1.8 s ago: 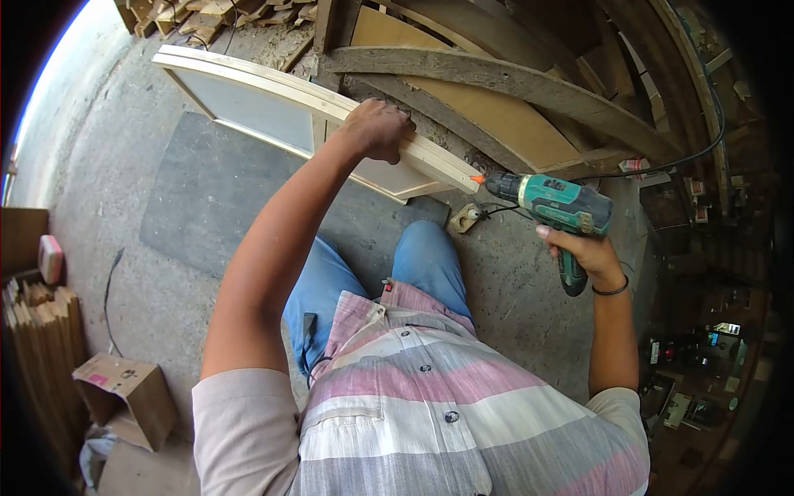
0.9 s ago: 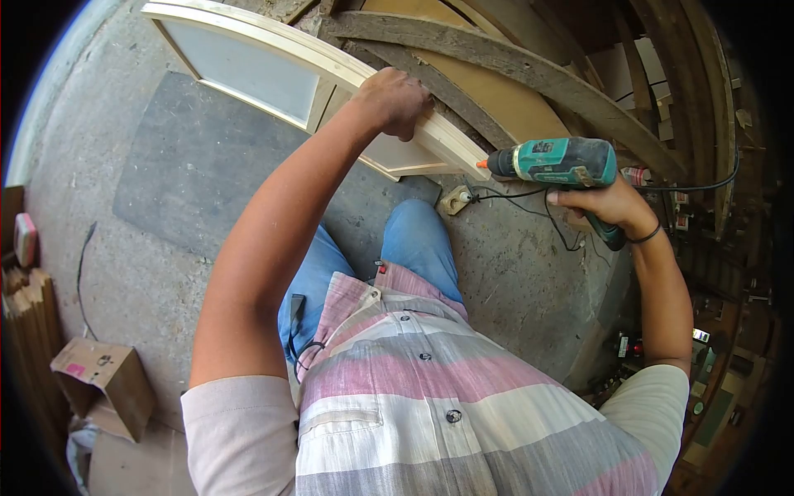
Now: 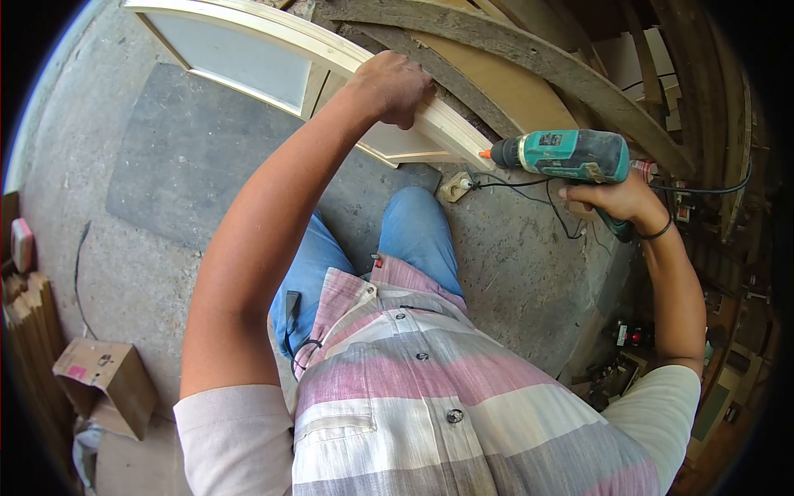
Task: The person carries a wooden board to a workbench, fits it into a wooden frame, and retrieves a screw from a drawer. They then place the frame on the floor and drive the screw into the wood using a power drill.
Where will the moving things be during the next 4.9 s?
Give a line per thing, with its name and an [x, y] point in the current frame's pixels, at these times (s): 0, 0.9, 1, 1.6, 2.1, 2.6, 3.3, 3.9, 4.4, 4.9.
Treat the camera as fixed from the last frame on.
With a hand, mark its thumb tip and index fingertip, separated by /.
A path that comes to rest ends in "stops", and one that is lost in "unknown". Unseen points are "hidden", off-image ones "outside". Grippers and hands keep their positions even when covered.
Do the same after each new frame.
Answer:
long pale wooden frame: [313, 77] [310, 74] [312, 73] [319, 70] [305, 55] [270, 48] [260, 74] [256, 139] [269, 133] [270, 134]
teal drill with orange bit: [573, 159] [571, 159] [572, 159] [661, 141] outside outside stops
small wood-framed panel: [395, 139] [395, 139] [395, 139] [395, 139] [395, 139] [385, 140] [371, 141] [347, 174] [351, 171] [350, 164]
left hand: [397, 114]/[408, 96] [397, 114]/[407, 99] [397, 115]/[406, 100] [399, 122]/[409, 104] [405, 122]/[412, 103] [411, 101]/[412, 97] [337, 103]/[360, 92] [290, 149]/[326, 118] [294, 136]/[320, 120] [297, 140]/[319, 116]
right hand: [566, 194]/[567, 174] [566, 193]/[564, 167] [567, 195]/[563, 166] [636, 164]/[636, 129] [574, 9]/outside [503, 3]/outside [445, 179]/[458, 150] [432, 216]/[444, 162] [388, 284]/[386, 251] [404, 234]/[422, 210]

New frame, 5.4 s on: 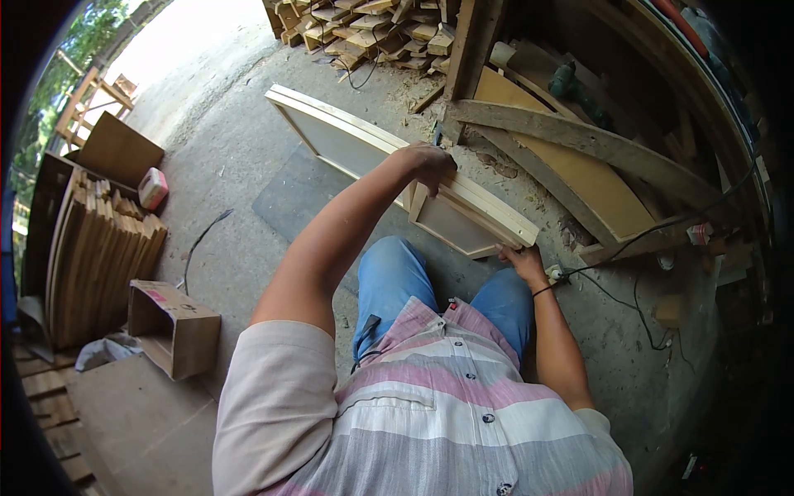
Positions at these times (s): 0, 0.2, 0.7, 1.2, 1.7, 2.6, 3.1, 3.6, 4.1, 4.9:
long pale wooden frame: [397, 171] [392, 164] [390, 163] [392, 165] [403, 167] [412, 173] [422, 174] [421, 176] [421, 176] [431, 168]
small wood-framed panel: [462, 227] [471, 236] [471, 233] [459, 219] [461, 219] [465, 217] [469, 220] [467, 220] [468, 221] [479, 226]
left hand: [427, 195]/[442, 178] [432, 204]/[445, 178] [436, 209]/[447, 177] [431, 205]/[445, 180] [431, 189]/[443, 177] [435, 186]/[449, 169] [438, 183]/[452, 166] [437, 179]/[449, 166] [437, 179]/[449, 166] [503, 223]/[507, 206]
right hand: [499, 247]/[503, 247] [501, 261]/[506, 260] [503, 266]/[509, 258] [497, 240]/[501, 241] [495, 237]/[501, 233] [509, 233]/[510, 229] [515, 231]/[514, 227] [514, 231]/[512, 226] [514, 232]/[513, 227] [520, 243]/[527, 228]

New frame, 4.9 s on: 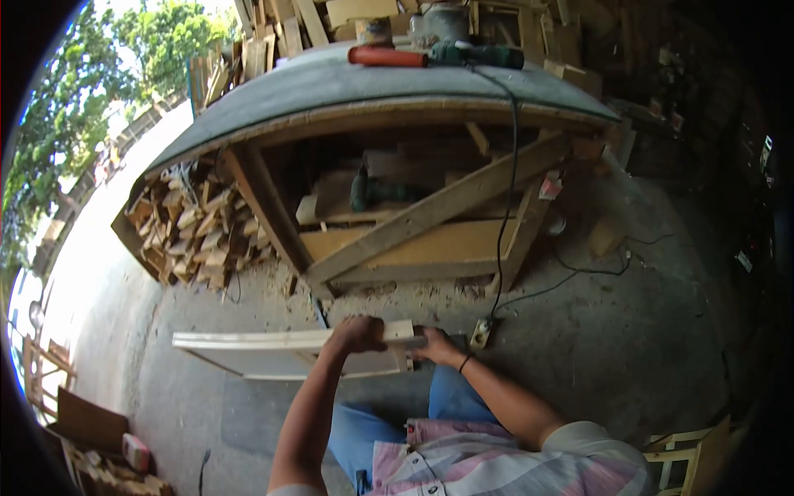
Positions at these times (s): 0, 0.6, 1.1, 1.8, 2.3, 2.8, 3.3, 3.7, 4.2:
long pale wooden frame: [304, 352] [292, 350] [291, 352] [292, 354] [292, 353] [295, 348] [278, 346] [277, 347] [294, 348]
right hand: [410, 350]/[408, 334] [509, 74]/[511, 68] [408, 286]/[412, 281] [396, 333]/[396, 331] [394, 333]/[396, 330] [400, 319]/[397, 301] [503, 53]/[482, 40] [484, 44]/[467, 35] [614, 199]/[586, 113]

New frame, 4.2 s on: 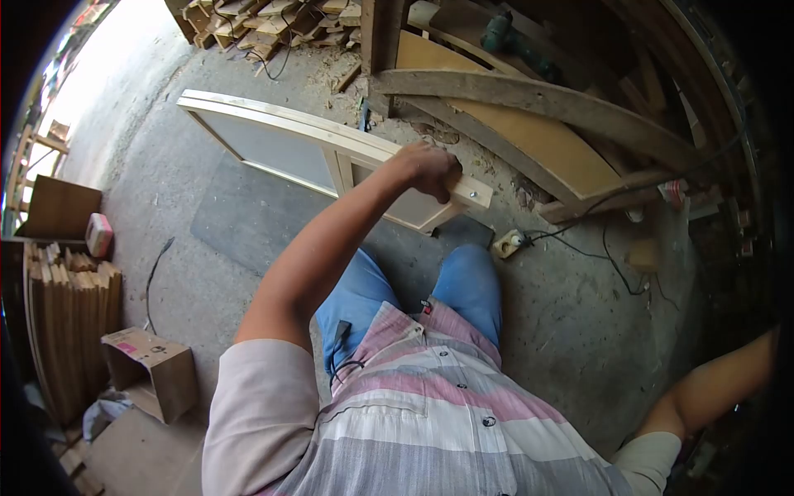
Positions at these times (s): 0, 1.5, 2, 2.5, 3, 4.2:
teal drill with screwdriver bit: hidden [583, 222] [558, 179] [559, 176] [562, 173] [565, 170]

